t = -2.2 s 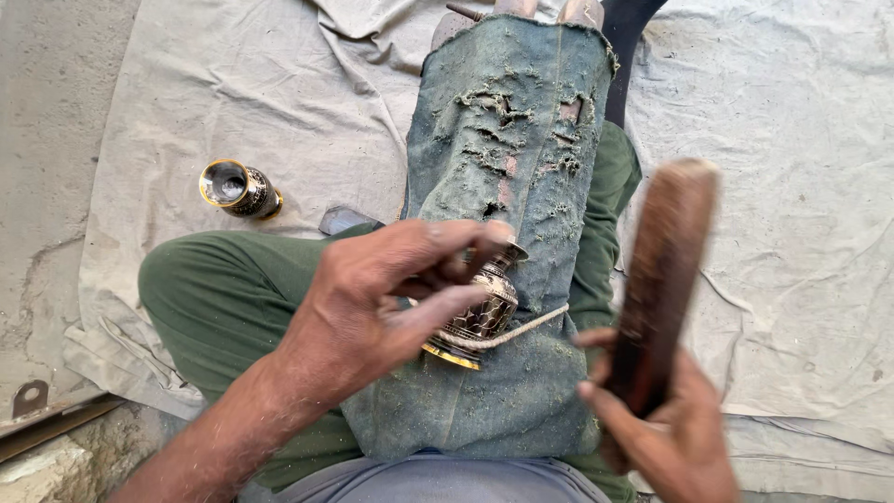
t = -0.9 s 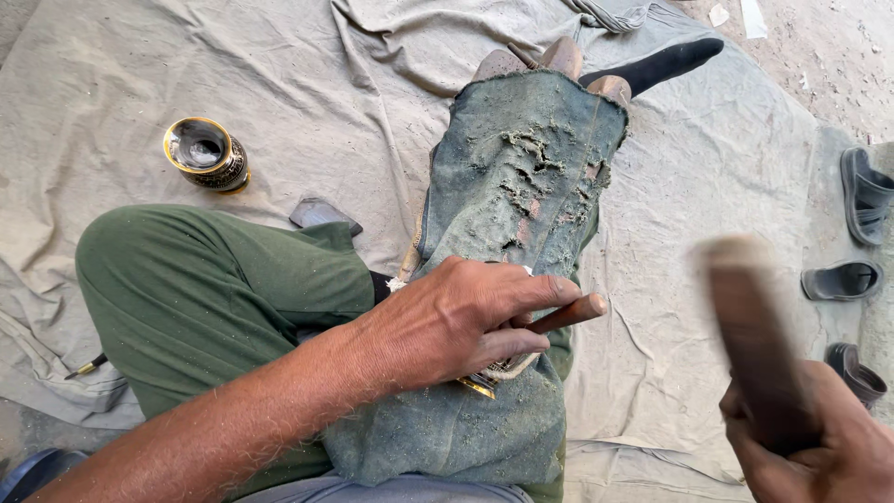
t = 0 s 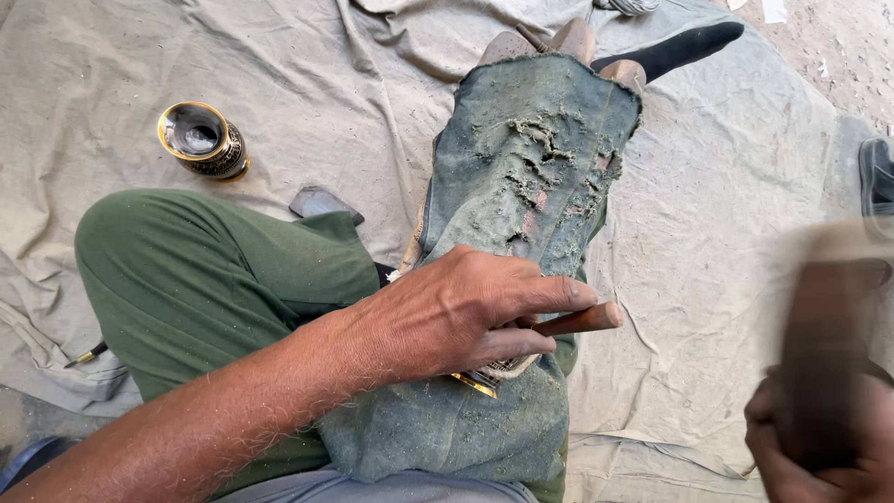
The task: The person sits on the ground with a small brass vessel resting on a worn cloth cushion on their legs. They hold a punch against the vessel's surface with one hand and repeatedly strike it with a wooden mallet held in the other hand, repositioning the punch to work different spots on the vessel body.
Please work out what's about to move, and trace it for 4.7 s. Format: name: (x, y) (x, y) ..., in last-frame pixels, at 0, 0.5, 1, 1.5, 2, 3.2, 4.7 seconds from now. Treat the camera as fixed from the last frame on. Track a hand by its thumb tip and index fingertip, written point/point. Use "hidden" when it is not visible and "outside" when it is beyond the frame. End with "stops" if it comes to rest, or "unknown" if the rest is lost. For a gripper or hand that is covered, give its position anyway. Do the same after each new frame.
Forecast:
dark wooden mallet: (827, 349) (803, 369) (731, 384) (766, 384) (846, 437) (790, 337) (740, 377)
brown engraving punch: (570, 323) (575, 323) (579, 329) (580, 331) (581, 333) (573, 293) (574, 303)
left hand: (548, 355)/(597, 293) (553, 350)/(604, 292) (546, 352)/(611, 296) (551, 358)/(625, 306) (550, 362)/(619, 306) (557, 330)/(608, 268) (557, 342)/(611, 276)
right hand: (745, 417)/(752, 375) (750, 419)/(762, 375) (744, 417)/(763, 391) (740, 426)/(762, 419) (747, 425)/(771, 413) (736, 416)/(760, 374) (732, 427)/(756, 389)

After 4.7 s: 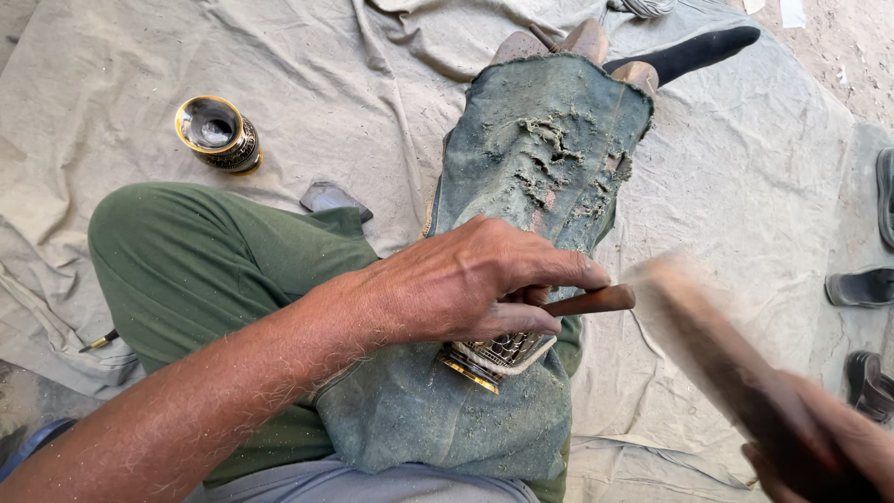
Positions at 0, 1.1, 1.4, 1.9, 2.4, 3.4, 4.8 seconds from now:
dark wooden mallet: (747, 384) (743, 363) (745, 348) (837, 406) (866, 270) (768, 299) (779, 211)
brown engraving punch: (580, 303) (568, 297) (568, 295) (560, 256) (563, 276) (561, 277) (567, 261)
left hand: (562, 342)/(617, 277) (555, 332)/(605, 270) (549, 330)/(599, 272) (551, 302)/(582, 233) (545, 320)/(594, 250) (545, 319)/(598, 253) (549, 303)/(590, 232)
right hand: (739, 434)/(764, 397) (740, 407)/(762, 392) (758, 406)/(772, 382) (737, 383)/(775, 330) (772, 377)/(788, 322) (795, 377)/(787, 322) (741, 328)/(756, 266)

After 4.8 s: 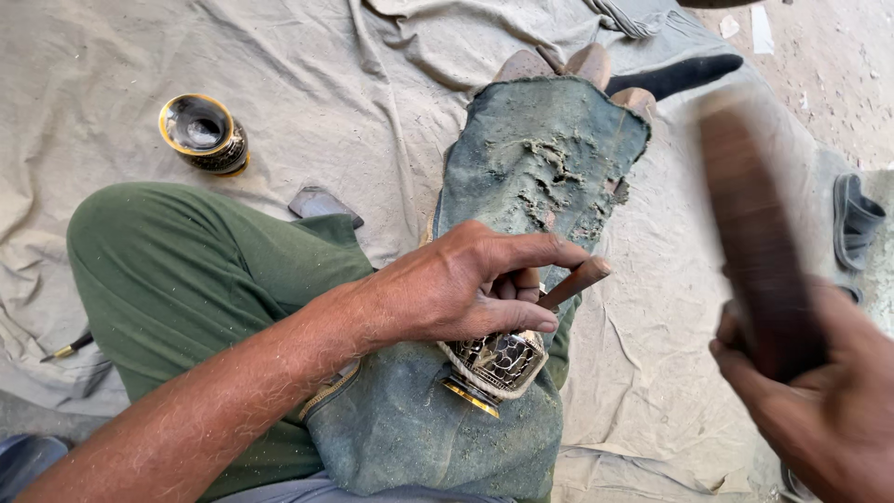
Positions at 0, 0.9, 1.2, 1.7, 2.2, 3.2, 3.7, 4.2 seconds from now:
dark wooden mallet: (761, 245) (804, 263) (707, 305) (828, 257) (792, 260) (734, 293) (857, 401) (863, 303)
right hand: (723, 354)/(739, 295) (751, 369)/(767, 319) (754, 384)/(745, 333) (763, 373)/(776, 322) (759, 367)/(781, 322) (775, 380)/(780, 329) (793, 362)/(851, 311) (750, 397)/(799, 361)

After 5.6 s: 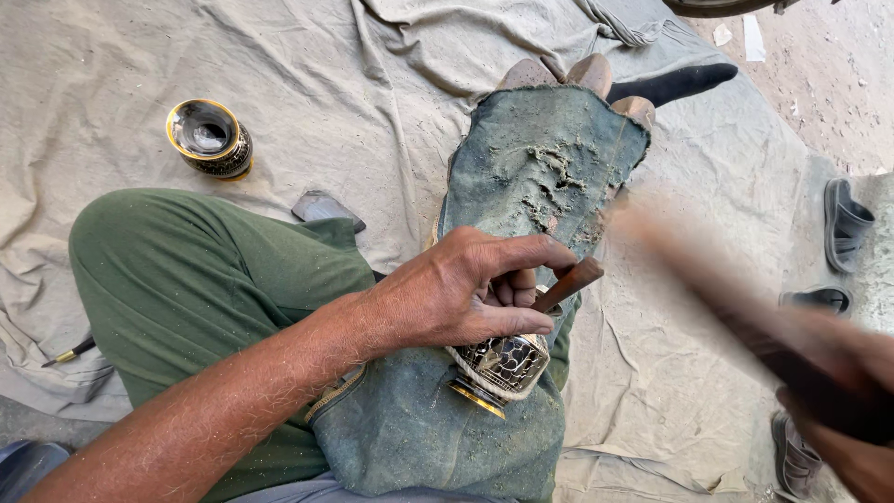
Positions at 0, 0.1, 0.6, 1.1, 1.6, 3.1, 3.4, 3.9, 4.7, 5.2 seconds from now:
dark wooden mallet: (747, 321) (812, 266) (653, 384) (630, 445) (699, 418) (643, 354) (619, 355) (722, 371) (630, 373) (738, 385)
brown engraving punch: (562, 289) (562, 286) (476, 264) (554, 361) (559, 374) (562, 370) (563, 373) (568, 371) (571, 376) (572, 379)
left hand: (550, 332)/(583, 264) (546, 333)/(586, 265) (489, 306)/(490, 229) (542, 394)/(568, 340) (537, 396)/(578, 360) (530, 391)/(575, 349) (531, 393)/(583, 355) (537, 395)/(582, 352) (541, 395)/(588, 354) (538, 398)/(591, 355)
right hand: (760, 382)/(786, 331) (756, 367)/(807, 337) (622, 401)/(630, 377) (614, 458)/(613, 428) (609, 462)/(634, 447) (637, 426)/(654, 388) (632, 419)/(655, 380) (652, 428)/(677, 388) (643, 436)/(664, 397) (662, 448)/(683, 404)

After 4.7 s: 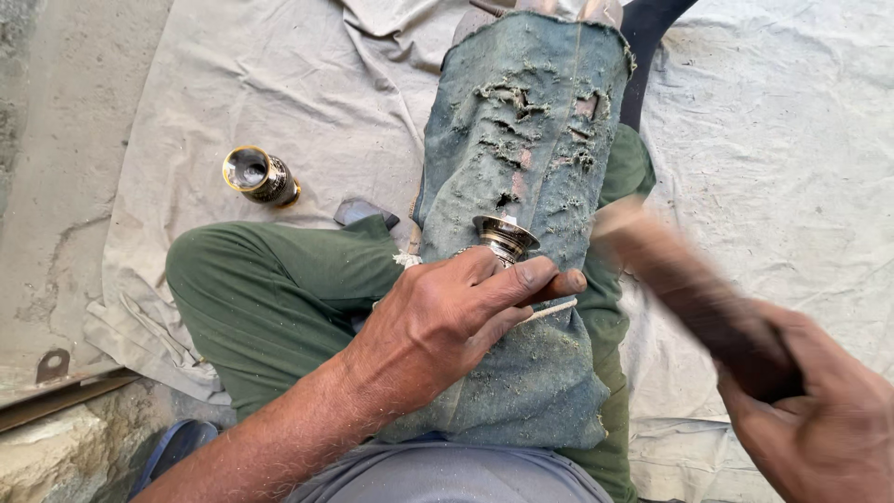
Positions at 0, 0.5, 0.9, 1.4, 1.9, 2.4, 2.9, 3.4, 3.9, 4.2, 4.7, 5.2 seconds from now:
dark wooden mallet: (698, 300) (833, 279) (843, 354) (761, 384) (819, 297) (793, 236) outside outside outside outside outside (852, 255)
brown engraving punch: (548, 289) (548, 292) (537, 286) (476, 220) (523, 207) (544, 222) (548, 225) (551, 224) (548, 221) (551, 223) (535, 208) (552, 225)
left hand: (527, 318)/(552, 259) (524, 321)/(554, 259) (525, 318)/(547, 263) (488, 260)/(487, 183) (518, 251)/(540, 178) (527, 270)/(571, 192) (528, 271)/(574, 199) (531, 272)/(568, 202) (530, 269)/(575, 184) (530, 272)/(577, 190) (530, 251)/(557, 169) (550, 264)/(578, 202)
right hand: (729, 373)/(750, 321) (740, 377)/(758, 319) (739, 373)/(785, 313) (626, 388)/(659, 359) (698, 350)/(736, 294) (774, 327)/(815, 246) (797, 353)/(822, 290) (832, 359)/(837, 307) (834, 360)/(860, 326) (834, 367)/(871, 343) (777, 390)/(845, 335) (703, 332)/(735, 288)

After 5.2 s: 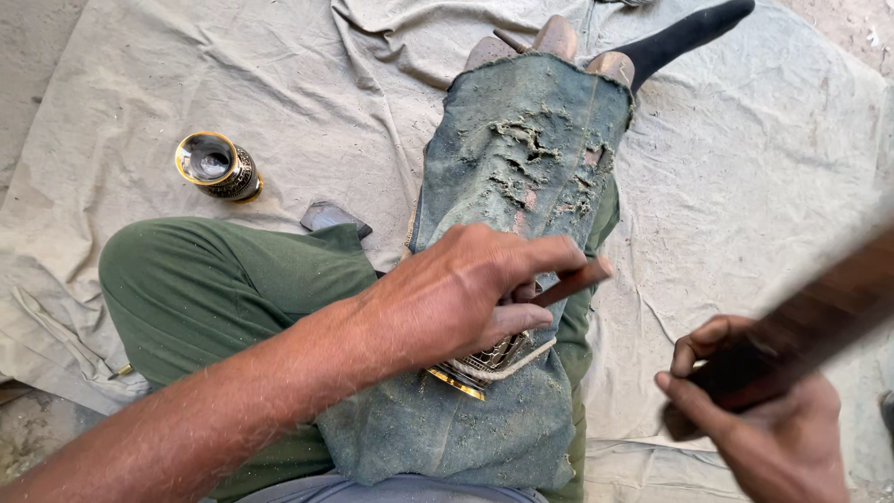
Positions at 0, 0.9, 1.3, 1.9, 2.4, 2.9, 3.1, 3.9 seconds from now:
dark wooden mallet: (796, 333) (741, 248) (768, 236) (786, 222) (780, 238) (713, 322) (721, 337) (781, 432)
brown engraving punch: (564, 288) (567, 291) (568, 290) (568, 290) (568, 290) (570, 293) (572, 295) (528, 335)
left hand: (558, 324)/(594, 270) (553, 327)/(604, 262) (549, 329)/(605, 263) (552, 331)/(597, 259) (551, 329)/(599, 256) (545, 329)/(599, 264) (537, 333)/(592, 261) (524, 370)/(562, 313)
right hand: (667, 384)/(696, 346) (697, 345)/(715, 295) (688, 345)/(710, 300) (700, 335)/(708, 287) (730, 300)/(710, 287) (730, 395)/(737, 358) (741, 383)/(750, 352) (713, 414)/(749, 392)

